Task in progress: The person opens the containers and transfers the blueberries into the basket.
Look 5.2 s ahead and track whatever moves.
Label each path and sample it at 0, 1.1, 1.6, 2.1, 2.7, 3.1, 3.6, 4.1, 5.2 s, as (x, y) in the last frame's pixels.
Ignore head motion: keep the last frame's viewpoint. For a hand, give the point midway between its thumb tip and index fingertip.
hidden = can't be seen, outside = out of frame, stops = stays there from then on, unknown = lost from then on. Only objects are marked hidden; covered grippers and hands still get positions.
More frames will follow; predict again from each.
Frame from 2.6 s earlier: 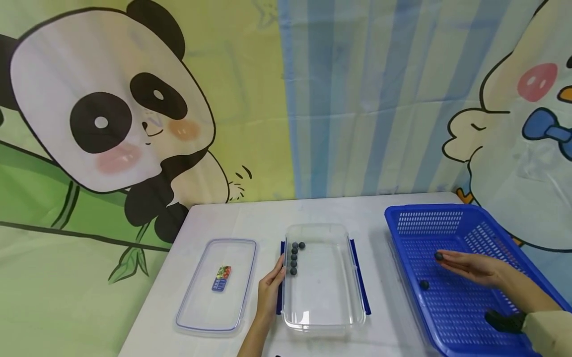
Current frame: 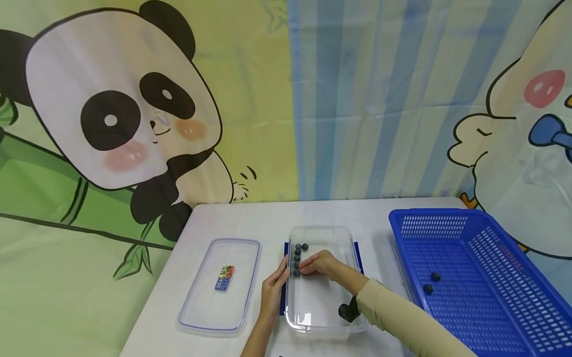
blueberry: (297, 273) (294, 282) (296, 279) (357, 254) (431, 249) (445, 263) (455, 270) (435, 270) (435, 270)
right hand: (299, 270) (294, 281) (296, 276) (357, 252) (435, 248) (451, 261) (460, 269) (461, 269) (348, 237)

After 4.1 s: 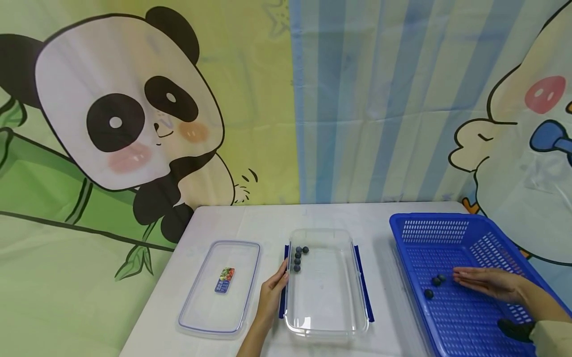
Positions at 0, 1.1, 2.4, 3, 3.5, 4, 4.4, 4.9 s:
blueberry: (297, 269) (297, 269) (297, 269) (297, 271) (296, 273) (297, 271) (299, 263) (323, 244)
right hand: (462, 274) (348, 240) (299, 265) (298, 270) (295, 273) (295, 269) (297, 262) (323, 245)

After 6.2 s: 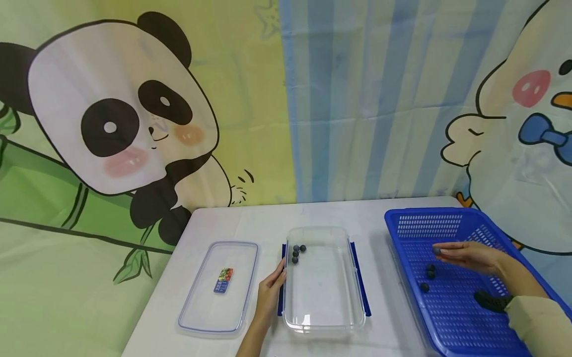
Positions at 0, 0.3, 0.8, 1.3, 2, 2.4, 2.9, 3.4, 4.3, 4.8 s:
blueberry: (436, 251) (445, 264) (445, 273) (434, 274) stops
right hand: (442, 251) (448, 263) (451, 271) (445, 248) (331, 229) (294, 241) (293, 257) (297, 258) (294, 263) (292, 266)

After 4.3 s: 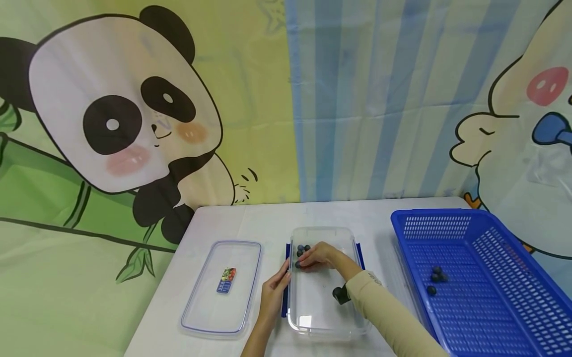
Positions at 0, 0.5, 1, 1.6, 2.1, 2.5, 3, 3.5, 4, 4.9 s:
blueberry: (299, 264) (298, 266) (300, 262) (327, 244) (383, 237) (426, 246) (453, 266) (458, 273) (459, 285) (459, 285)
right hand: (297, 264) (296, 266) (299, 260) (327, 242) (385, 236) (430, 246) (459, 266) (464, 273) (463, 264) (340, 230)

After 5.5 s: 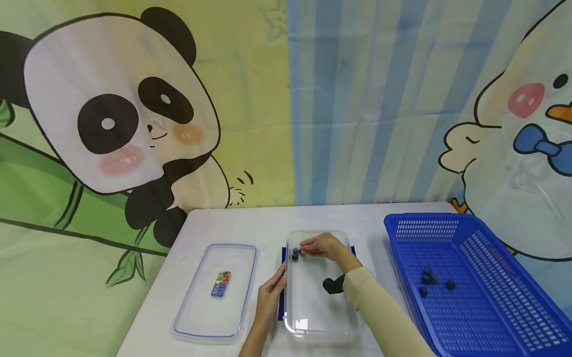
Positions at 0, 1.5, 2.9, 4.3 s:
blueberry: (303, 252) (298, 251) (297, 245) (440, 260)
right hand: (300, 247) (300, 252) (296, 244) (443, 260)

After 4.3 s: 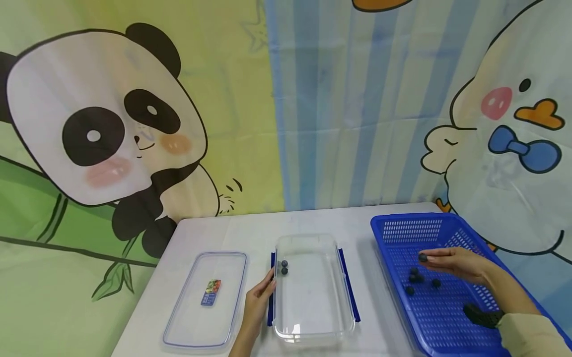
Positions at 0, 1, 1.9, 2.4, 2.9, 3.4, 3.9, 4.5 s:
blueberry: (423, 258) (419, 297) stops
right hand: (426, 258) (436, 281) (306, 244) (285, 256) (287, 260) (287, 263) stops

